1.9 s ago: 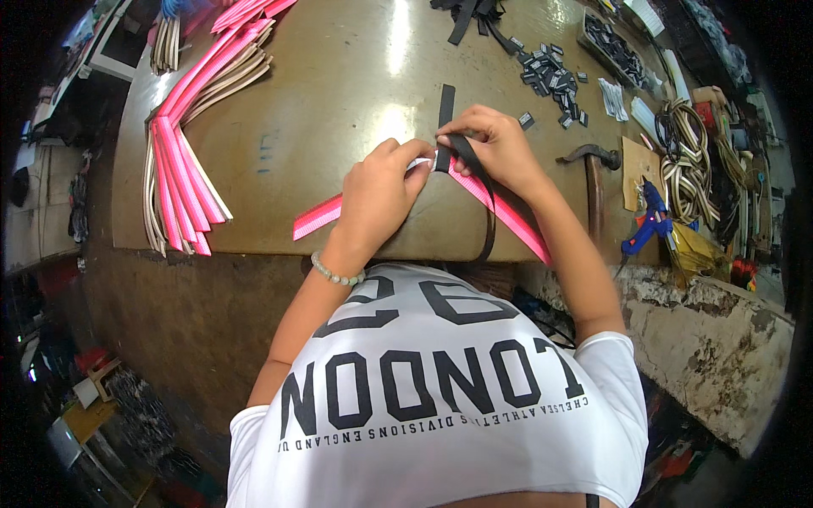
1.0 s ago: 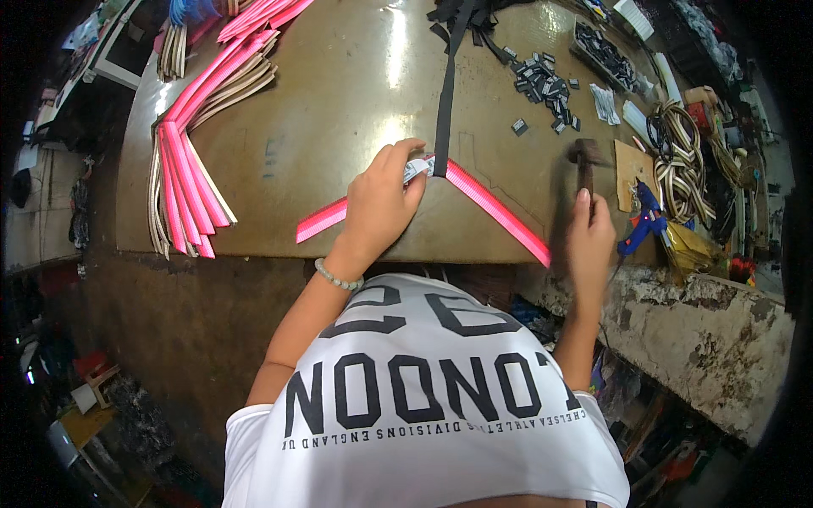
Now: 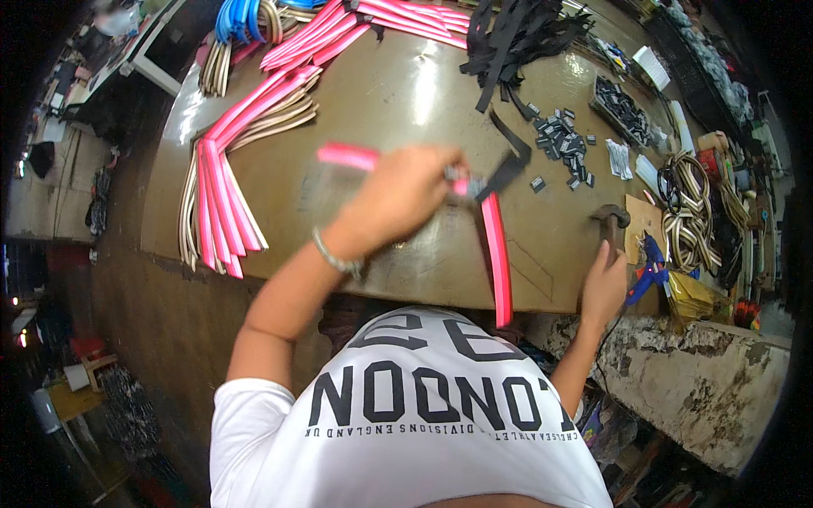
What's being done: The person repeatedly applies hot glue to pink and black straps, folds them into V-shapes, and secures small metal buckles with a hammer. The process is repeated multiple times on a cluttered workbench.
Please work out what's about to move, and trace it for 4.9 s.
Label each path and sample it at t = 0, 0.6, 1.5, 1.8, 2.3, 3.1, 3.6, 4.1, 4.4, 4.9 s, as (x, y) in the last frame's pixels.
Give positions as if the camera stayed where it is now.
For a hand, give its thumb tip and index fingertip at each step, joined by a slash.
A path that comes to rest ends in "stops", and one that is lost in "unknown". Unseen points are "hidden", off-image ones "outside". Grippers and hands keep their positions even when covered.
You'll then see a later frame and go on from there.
blue hot glue gun: (652, 267) (652, 267) (652, 267) (652, 267) (654, 268) (508, 210) (505, 191) (652, 257) (641, 252) (649, 262)
pink V-shaped strap: (480, 189) (390, 10) hidden hidden hidden hidden hidden hidden hidden hidden
pink V-shaped strap: hidden hidden hidden hidden hidden hidden hidden (206, 146) (206, 139) (476, 167)
black and white printed label: hidden hidden (414, 209) (391, 205) hidden hidden hidden (380, 238) stops
small bunch of printed labels: (453, 173) hidden hidden hidden hidden hidden hidden hidden hidden (397, 176)
left hand: (442, 177)/(453, 164) (472, 87)/(461, 76) (432, 266)/(419, 252) (394, 226)/(389, 203) (424, 283)/(431, 245) (426, 289)/(434, 250) (428, 288)/(433, 245) (210, 142)/(198, 147) (210, 135)/(199, 135) (444, 183)/(431, 172)
right hand: (606, 244)/(615, 253) (593, 244)/(605, 253) (445, 103)/(453, 102) (449, 101)/(460, 95) (635, 265)/(639, 281) (498, 224)/(511, 210) (507, 203)/(519, 177) (647, 264)/(649, 284) (630, 240)/(634, 233) (482, 203)/(487, 167)

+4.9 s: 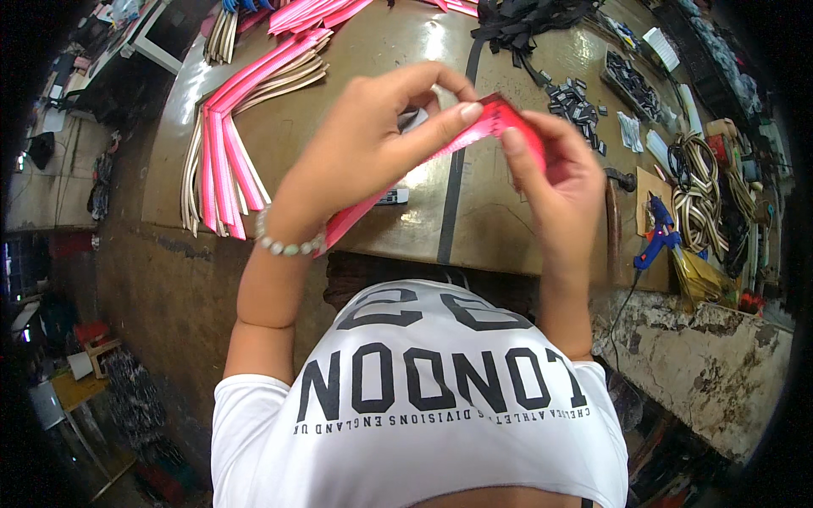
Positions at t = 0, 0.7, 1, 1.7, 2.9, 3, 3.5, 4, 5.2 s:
blue hot glue gun: (662, 230) (662, 230) (662, 230) (543, 157) (631, 183) (673, 226) (668, 240) stops
black webbing strip: (457, 159) (457, 159) (457, 159) (457, 159) (457, 159) (457, 159) (457, 159) (457, 159) (470, 138)
pink V-shaped strap: (495, 112) (459, 160) (457, 160) (457, 160) (458, 165) stops
small black and grey tag: (551, 146) (551, 146) (551, 146) (551, 146) (551, 146) (551, 146) (554, 149) (458, 159) (460, 170)
small bunch of printed labels: (414, 119) hidden hidden hidden hidden hidden hidden (415, 161) hidden
left hand: (463, 126)/(449, 118) (449, 162)/(437, 149) (444, 170)/(454, 161) (446, 168)/(440, 157) (447, 170)/(441, 161) (449, 173)/(442, 166) (414, 168)/(414, 160) (450, 167)/(439, 169) (453, 173)/(449, 164)
right hand: (501, 149)/(505, 117) (469, 168)/(473, 162) (500, 188)/(512, 191) (535, 170)/(553, 162) (623, 197)/(624, 198) (665, 213)/(663, 225) (541, 146)/(548, 138) (487, 163)/(480, 153) (470, 196)/(462, 186)

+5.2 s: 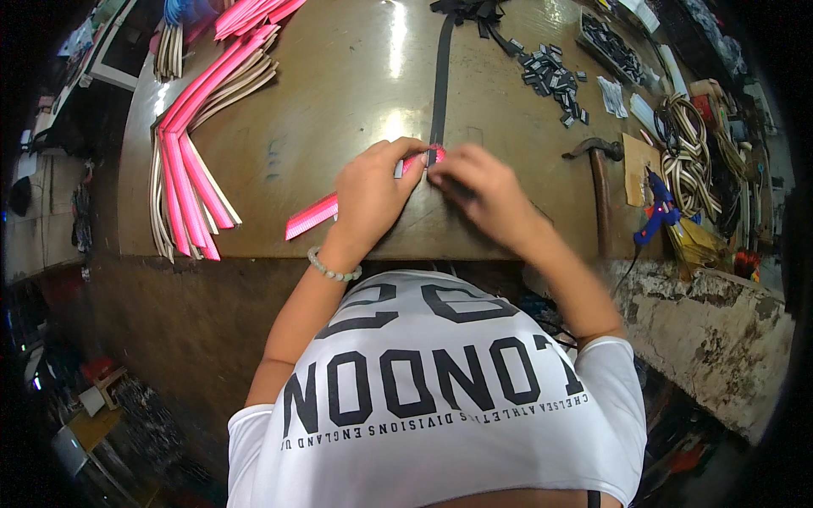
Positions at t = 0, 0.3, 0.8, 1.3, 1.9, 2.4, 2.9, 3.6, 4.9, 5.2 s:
claw hammer with wooden handle: (600, 178) (600, 178) (600, 178) (600, 178) (563, 162) (505, 171) (593, 168) stops
black webbing strip: (438, 121) (441, 110) (443, 96) (441, 105) (438, 102) (438, 98) (450, 61) (457, 80) (418, 72) (435, 73)
pink V-shaped strap: (434, 155) (436, 159) (440, 158) (438, 157) (435, 159) (433, 157) (411, 60) (439, 126) (422, 127) (424, 140)
black and white printed label: (358, 211) (358, 211) (358, 211) hidden hidden hidden (367, 229) (502, 281) hidden hidden
left hand: (424, 161)/(419, 150) (424, 162)/(421, 151) (440, 166)/(433, 149) (423, 161)/(425, 147) (405, 168)/(402, 161) (415, 176)/(404, 163) (392, 97)/(400, 100) (427, 119)/(416, 110) (400, 128)/(382, 126) (408, 132)/(392, 122)
right hand: (445, 183)/(435, 173) (436, 142)/(433, 139) (437, 111)/(457, 99) (460, 195)/(437, 161) (552, 173)/(552, 184) (512, 186)/(518, 194) (494, 112)/(474, 114) (431, 122)/(440, 132) (413, 56)/(432, 54) (409, 53)/(417, 27)

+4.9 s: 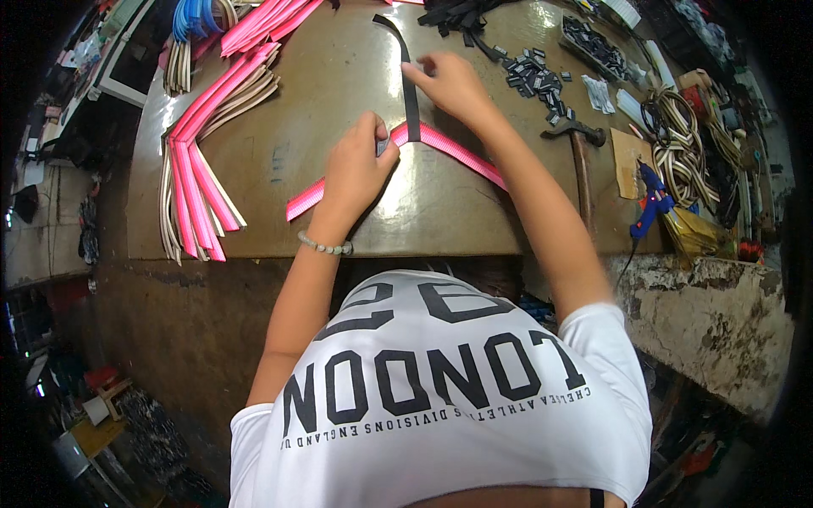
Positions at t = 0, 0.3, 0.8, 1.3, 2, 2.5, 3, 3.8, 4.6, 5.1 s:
blue hot glue gun: (656, 199) (656, 199) (656, 199) (656, 199) (656, 199) (660, 173) (482, 118) (655, 205) stops
black webbing strip: (409, 83) (421, 80) (408, 107) (437, 174) (420, 192) (417, 198) (415, 195) (414, 209) stops
pink V-shaped strap: (413, 132) (416, 145) (422, 143) stops
small bunch of printed labels: (381, 145) hidden hidden hidden hidden hidden hidden hidden (404, 180) (432, 181)
left hand: (392, 134)/(376, 134) (401, 138)/(386, 130) (411, 145)/(395, 134) (415, 148)/(419, 124) (416, 148)/(423, 132) (402, 159)/(402, 152) (401, 163)/(402, 150) (392, 156)/(383, 125) (441, 168)/(438, 157) (461, 182)/(450, 142)
right hand: (403, 68)/(422, 65) (398, 64)/(405, 40) (415, 100)/(410, 67) (451, 172)/(431, 155) (476, 259)/(468, 250) (641, 174)/(652, 175) (475, 135)/(499, 113) (647, 204)/(648, 224) (464, 165)/(463, 156) (461, 176)/(456, 164)

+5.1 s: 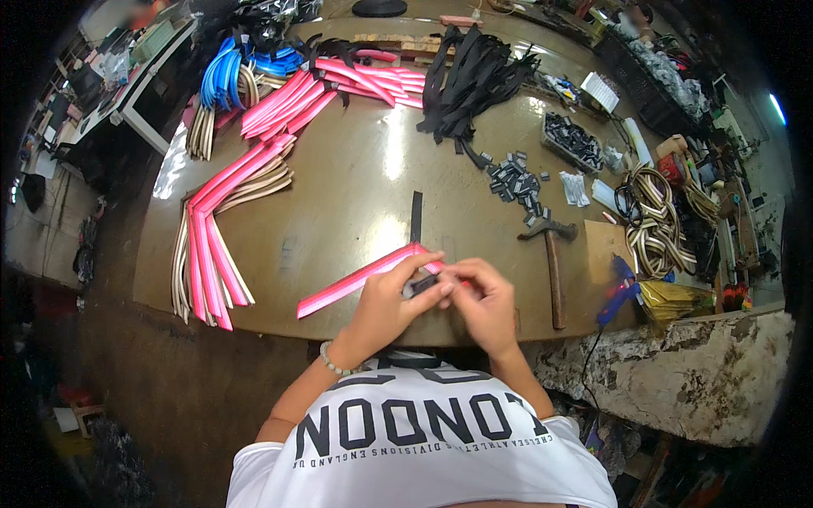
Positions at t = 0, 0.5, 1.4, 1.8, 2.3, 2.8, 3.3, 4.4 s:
black webbing strip: (415, 231) (415, 231) (415, 231) (415, 231) (415, 231) (415, 231) (415, 231) (428, 244)
small bunch of printed labels: (419, 284) (394, 282) (381, 283) (387, 282) (389, 293) (387, 249) (381, 243) (392, 248)
small white printed label: hidden (433, 261) (426, 271) (438, 276) (427, 284) (416, 255) (416, 253) hidden
left hand: (443, 286)/(436, 250) (426, 269)/(429, 263) (415, 269)/(420, 270) (423, 273)/(426, 278) (420, 288)/(416, 288) (411, 250)/(393, 253) (404, 248)/(387, 242) (412, 255)/(399, 246)
right hand: (444, 281)/(440, 270) (440, 276)/(444, 258) (441, 282)/(438, 266) (449, 282)/(444, 261) (437, 285)/(431, 284) (422, 254)/(434, 261) (422, 254)/(434, 263) (419, 225)/(413, 215)

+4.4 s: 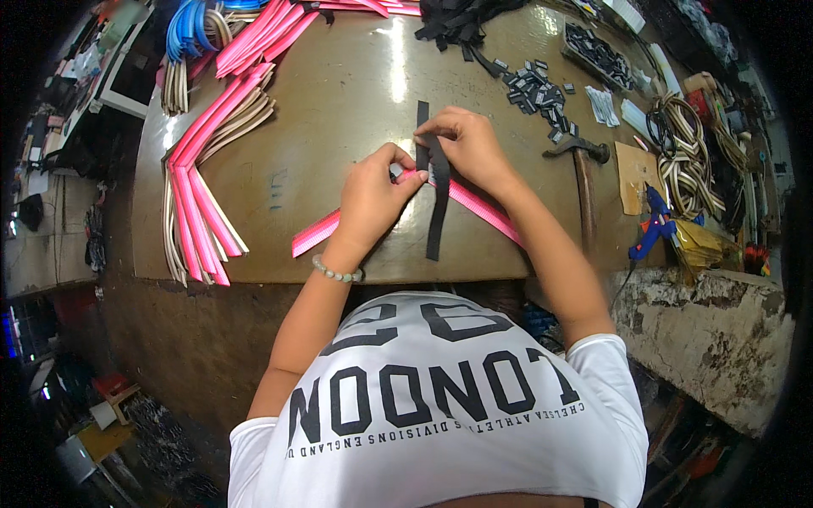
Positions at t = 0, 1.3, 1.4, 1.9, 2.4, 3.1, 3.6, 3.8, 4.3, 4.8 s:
claw hammer with wooden handle: (583, 179) (442, 176) (482, 166) (605, 203) stops
black webbing strip: (438, 163) (416, 112) (415, 117) (424, 114) (432, 31) hidden hidden hidden hidden hidden
pink V-shaped strap: (424, 177) (419, 176) (422, 172) (422, 175) (397, 42) outside outside hidden hidden hidden
small bunch of printed labels: (396, 170) (385, 152) (381, 156) (357, 175) hidden hidden (390, 125) (392, 214) (398, 254) (391, 242)
small white printed label: hidden hidden (438, 174) (434, 177) (404, 47) hidden hidden hidden hidden hidden
black webbing strip: hidden hidden hidden hidden hidden (435, 41) (445, 70) (436, 107) (429, 120) (428, 124)
left hand: (421, 176)/(405, 167) (405, 158)/(391, 145) (431, 174)/(402, 154) (397, 187)/(384, 172) (335, 44)/(337, 37) (429, 39)/(414, 40) (421, 122)/(410, 97) (421, 211)/(409, 193) (419, 256)/(420, 242) (417, 244)/(421, 223)
right hand: (427, 142)/(418, 131) (453, 186)/(471, 198) (495, 176)/(504, 189) (604, 211)/(616, 216) (600, 210)/(613, 216) (597, 205)/(609, 217) (529, 192)/(534, 180) (442, 141)/(425, 147) outside (430, 55)/(434, 27)

